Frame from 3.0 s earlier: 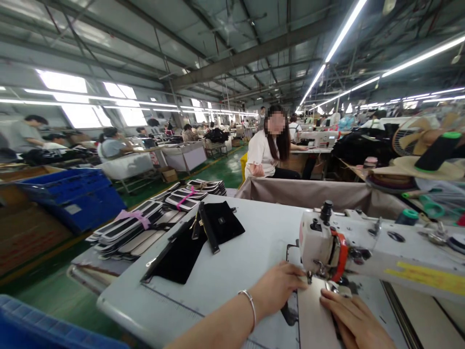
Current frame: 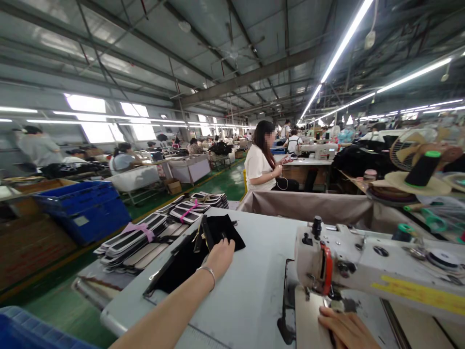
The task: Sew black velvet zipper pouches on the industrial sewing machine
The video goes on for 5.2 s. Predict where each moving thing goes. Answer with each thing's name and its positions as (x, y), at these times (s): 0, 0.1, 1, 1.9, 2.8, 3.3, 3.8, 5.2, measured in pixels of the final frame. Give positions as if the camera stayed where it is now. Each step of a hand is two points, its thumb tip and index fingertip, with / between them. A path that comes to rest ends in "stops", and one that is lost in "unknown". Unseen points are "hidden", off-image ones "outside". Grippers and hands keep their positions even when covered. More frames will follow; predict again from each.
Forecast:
black velvet zipper panel: (220, 231) (220, 229) (234, 271) outside (298, 339) outside outside (290, 343)
beige rounded strip: hidden (312, 327) outside outside outside outside outside outside
left hand: (231, 252)/(233, 244) (230, 251)/(233, 245) (232, 227)/(240, 221) (304, 295)/(305, 299) outside (306, 325)/(312, 309) (307, 321)/(312, 306) outside

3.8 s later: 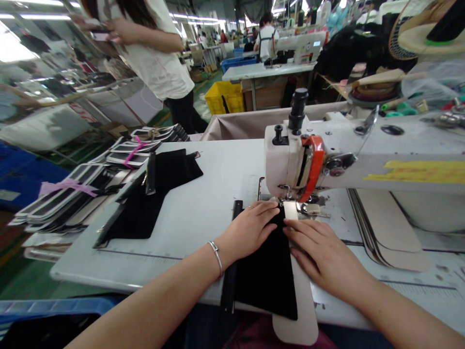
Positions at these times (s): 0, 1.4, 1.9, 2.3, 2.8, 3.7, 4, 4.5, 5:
black velvet zipper panel: (263, 267) (261, 247) (260, 249) (259, 249) (262, 242) (256, 206) (256, 206) (256, 191) (254, 179)
beige rounded strip: (300, 271) (295, 254) (297, 254) (296, 253) (295, 247) (291, 216) (291, 215) (290, 207) (290, 206)
left hand: (277, 226)/(282, 213) (292, 326)/(291, 304) (280, 322)/(292, 306) (290, 324)/(292, 313) (283, 241)/(289, 225) (282, 246)/(286, 244) (279, 247)/(284, 245) (276, 225)/(282, 225) (275, 208)/(281, 210)
right hand: (295, 250)/(282, 234) (317, 313)/(295, 294) (310, 320)/(293, 299) (316, 324)/(292, 305) (310, 303)/(287, 289) (300, 260)/(288, 251) (304, 260)/(286, 249) (295, 247)/(283, 231) (291, 232)/(284, 216)

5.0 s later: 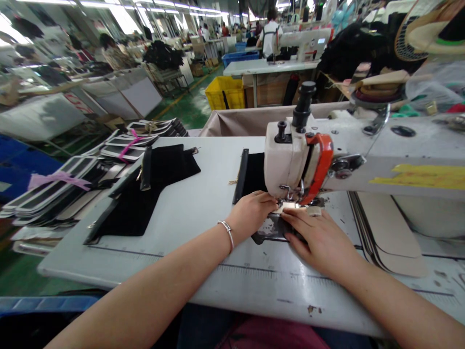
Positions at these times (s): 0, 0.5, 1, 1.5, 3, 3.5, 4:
black velvet zipper panel: (254, 177) (252, 176) (252, 175) (248, 188) hidden hidden hidden
beige rounded strip: (289, 207) (289, 206) (286, 205) (270, 214) hidden hidden hidden
left hand: (273, 208)/(279, 210) (270, 205)/(278, 209) (267, 204)/(277, 209) (259, 230)/(263, 224) (248, 247)/(255, 228) (258, 251)/(261, 233) (202, 201)/(206, 191)
right hand: (289, 233)/(282, 217) (287, 229)/(281, 215) (292, 230)/(281, 222) (296, 247)/(284, 232) (306, 257)/(294, 252) unknown

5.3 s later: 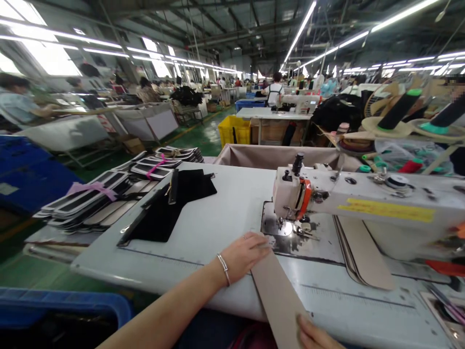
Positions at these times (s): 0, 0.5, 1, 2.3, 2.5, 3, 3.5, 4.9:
black velvet zipper panel: (191, 185) (191, 185) (191, 185) (191, 185) (191, 185) (191, 185) (191, 185) (241, 243)
beige rounded strip: (280, 301) (254, 256) (273, 268) (278, 280) (284, 279) stops
left hand: (261, 258)/(272, 253) (248, 278)/(260, 261) (264, 258)/(281, 253) (264, 250)/(274, 238) (269, 248)/(277, 236) (270, 248)/(279, 237) (272, 249)/(280, 238) (244, 280)/(243, 273)

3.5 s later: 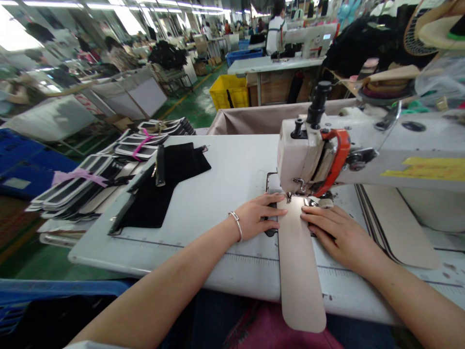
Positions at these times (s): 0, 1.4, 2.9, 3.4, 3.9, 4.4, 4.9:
black velvet zipper panel: (180, 162) (246, 222) (272, 256) (274, 255) (272, 242) (272, 256) (274, 253)
beige rounded strip: (299, 260) (298, 260) (310, 265) (310, 263) (310, 259) (311, 263) (311, 259)
left hand: (283, 227)/(292, 215) (251, 263)/(250, 254) (284, 200)/(286, 200) (290, 244)/(295, 232) (295, 314)/(302, 302) (288, 215)/(292, 206) (288, 213)/(292, 207)
right hand: (315, 229)/(302, 218) (312, 230)/(298, 220) (304, 234)/(291, 214) (306, 235)/(290, 221) stops

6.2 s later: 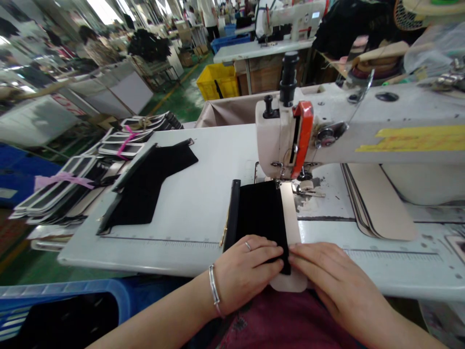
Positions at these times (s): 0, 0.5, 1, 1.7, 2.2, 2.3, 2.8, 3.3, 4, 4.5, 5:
black velvet zipper panel: (258, 221) (255, 214) (252, 206) (250, 190) (251, 175) (251, 172) (249, 162) (248, 160) (241, 158) (237, 156) (229, 128)
beige rounded strip: (292, 230) (287, 222) (286, 216) (282, 199) (282, 189) (282, 188) (283, 186) (284, 186) (271, 185) (264, 185) (249, 131)
beige rounded strip: (381, 201) (381, 201) (381, 201) (381, 201) (381, 201) (381, 201) (381, 201) (381, 201) (384, 200) (385, 199) (296, 243)
left hand: (278, 272)/(287, 268) (273, 230)/(284, 217) (276, 256)/(284, 254) (275, 228)/(280, 228) (274, 207)/(279, 206) (274, 204)/(279, 202) (270, 193)/(276, 192) (267, 192)/(275, 192) unknown
right hand: (311, 275)/(287, 260) (307, 272)/(280, 259) (302, 268)/(284, 256) (297, 255)/(280, 243) (290, 235)/(280, 221) (289, 231)/(279, 217) (285, 217)/(279, 199) (285, 213)/(279, 199) unknown

